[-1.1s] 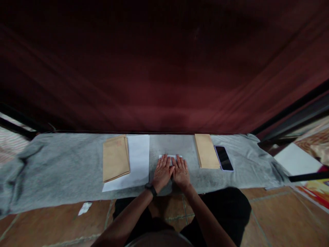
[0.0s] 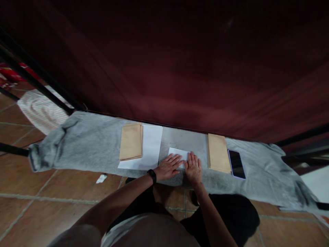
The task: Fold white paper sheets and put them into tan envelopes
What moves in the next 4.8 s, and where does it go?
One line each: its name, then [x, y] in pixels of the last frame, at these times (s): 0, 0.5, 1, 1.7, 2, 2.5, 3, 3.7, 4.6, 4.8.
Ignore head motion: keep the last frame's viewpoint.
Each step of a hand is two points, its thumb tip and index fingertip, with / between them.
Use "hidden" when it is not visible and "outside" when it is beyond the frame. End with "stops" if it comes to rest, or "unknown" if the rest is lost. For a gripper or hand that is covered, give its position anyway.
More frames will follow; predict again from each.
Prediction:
left hand: [179, 173]/[184, 163] [178, 179]/[183, 169] [177, 178]/[180, 172] [178, 179]/[184, 168] [178, 179]/[184, 168] [178, 176]/[183, 166] [176, 173]/[176, 160] [179, 161]/[178, 151] [173, 166]/[175, 155] [170, 165]/[175, 156]
right hand: [186, 163]/[189, 154] [179, 161]/[177, 154] [173, 156]/[170, 150] [188, 162]/[189, 153] [190, 162]/[193, 153] [184, 169]/[188, 159] [186, 169]/[189, 159] [187, 168]/[188, 158] [184, 167]/[189, 157] [184, 169]/[189, 158]

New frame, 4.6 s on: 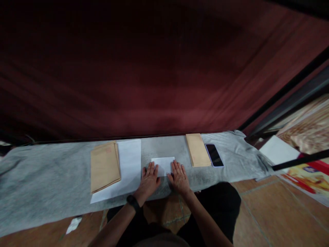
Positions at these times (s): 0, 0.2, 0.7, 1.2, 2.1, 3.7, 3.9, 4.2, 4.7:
tan envelope: [105, 167] [105, 167] [105, 167] [105, 167] [101, 167] [153, 176] [154, 179] [156, 177] [159, 175]
left hand: [158, 177]/[158, 166] [156, 177]/[159, 167] [158, 169]/[158, 170] [160, 166]/[157, 168] [105, 174]/[85, 173] [158, 190]/[158, 172] [160, 190]/[162, 170] [161, 188]/[164, 169] [159, 183]/[166, 168]
right hand: [170, 175]/[172, 163] [170, 176]/[172, 164] [174, 169]/[170, 166] [175, 158]/[175, 154] [159, 176]/[160, 164] [164, 180]/[161, 176] [166, 183]/[162, 178] [169, 181]/[164, 176] [177, 173]/[175, 170]

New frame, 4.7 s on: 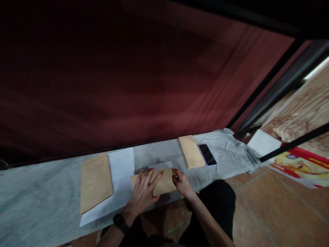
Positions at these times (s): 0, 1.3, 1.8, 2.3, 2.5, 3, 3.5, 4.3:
folded white paper sheet: [160, 167] [160, 167] [160, 167] [160, 167] [160, 167] [161, 172] [175, 162] [173, 167]
tan envelope: [154, 183] [164, 194] [166, 194] [154, 192] [142, 181] [136, 183] [137, 180] [138, 179]
left hand: [155, 191]/[160, 174] [163, 208]/[174, 190] [155, 203]/[169, 189] [146, 198]/[157, 183] [138, 190]/[140, 170] [131, 193]/[134, 172] [133, 192]/[134, 169] [138, 186]/[137, 168]

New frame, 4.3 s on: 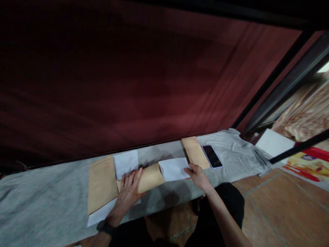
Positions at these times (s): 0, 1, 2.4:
tan envelope: [142, 180] [147, 179] [159, 179]
left hand: [142, 188]/[141, 169] [146, 188]/[141, 167] [160, 189]/[158, 168]
right hand: [183, 170]/[183, 172] [186, 169]/[186, 173] [175, 175]/[176, 174]

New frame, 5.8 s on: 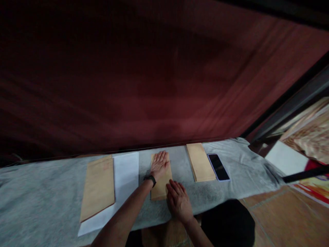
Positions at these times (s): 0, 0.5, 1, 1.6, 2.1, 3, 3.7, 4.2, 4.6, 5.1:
left hand: [167, 162]/[167, 153] [169, 173]/[171, 163] [168, 191]/[172, 180] [162, 203]/[167, 195] [161, 198]/[164, 194] [160, 198]/[164, 193] [163, 211]/[166, 197] [158, 208]/[159, 196] [155, 194]/[152, 183] [165, 191]/[162, 182]
right hand: [171, 195]/[166, 185] [172, 196]/[167, 186] [173, 195]/[168, 186] [172, 195]/[169, 191] [172, 194]/[170, 193] [165, 209]/[161, 197] [168, 210]/[165, 197] [170, 207]/[168, 195] [170, 201]/[166, 194] [176, 190]/[171, 184]

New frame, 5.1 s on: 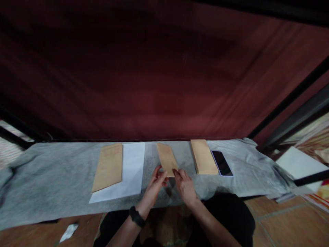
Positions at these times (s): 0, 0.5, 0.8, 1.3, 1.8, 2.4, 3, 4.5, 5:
left hand: [166, 173]/[164, 167] [173, 176]/[171, 177] [169, 174]/[166, 175] [161, 178]/[157, 179] [170, 175]/[171, 169] [174, 154]/[175, 148] [171, 179]/[175, 169] [170, 203]/[173, 184] [164, 203]/[164, 186]

